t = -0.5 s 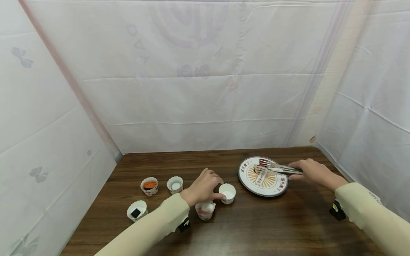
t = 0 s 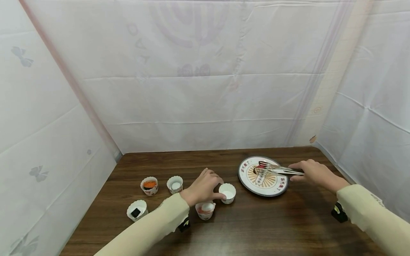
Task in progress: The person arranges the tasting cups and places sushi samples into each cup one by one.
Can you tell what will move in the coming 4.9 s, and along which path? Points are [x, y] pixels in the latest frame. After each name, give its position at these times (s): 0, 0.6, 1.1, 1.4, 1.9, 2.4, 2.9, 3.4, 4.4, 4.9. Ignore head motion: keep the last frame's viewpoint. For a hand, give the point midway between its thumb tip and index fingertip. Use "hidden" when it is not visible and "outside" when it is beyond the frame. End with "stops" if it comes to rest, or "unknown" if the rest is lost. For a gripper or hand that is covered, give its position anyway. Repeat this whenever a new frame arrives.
metal serving tongs: [281, 170] [281, 169] [281, 169] [278, 169] [278, 169] [278, 168] [277, 170] [268, 175] [254, 183] [254, 184]
red-topped sushi piece: [259, 168] [257, 168] [257, 168] [257, 167] [257, 167] [257, 167] [254, 168] [246, 174] [231, 183] [230, 185]
right hand: [285, 175] [287, 174] [285, 174] [281, 173] [281, 173] [282, 173] [281, 174] [272, 178] [259, 185] [258, 186]

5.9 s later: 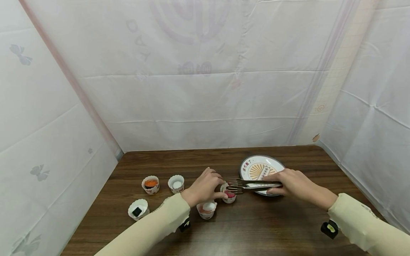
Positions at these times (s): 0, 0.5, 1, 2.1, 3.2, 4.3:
metal serving tongs: [256, 185] [260, 183] [266, 184] [287, 186] [296, 190] [302, 199]
left hand: [221, 193] [221, 191] [221, 191] [205, 178] [181, 173] [171, 175]
right hand: [260, 187] [263, 186] [270, 187] [290, 192] [298, 197] [291, 184]

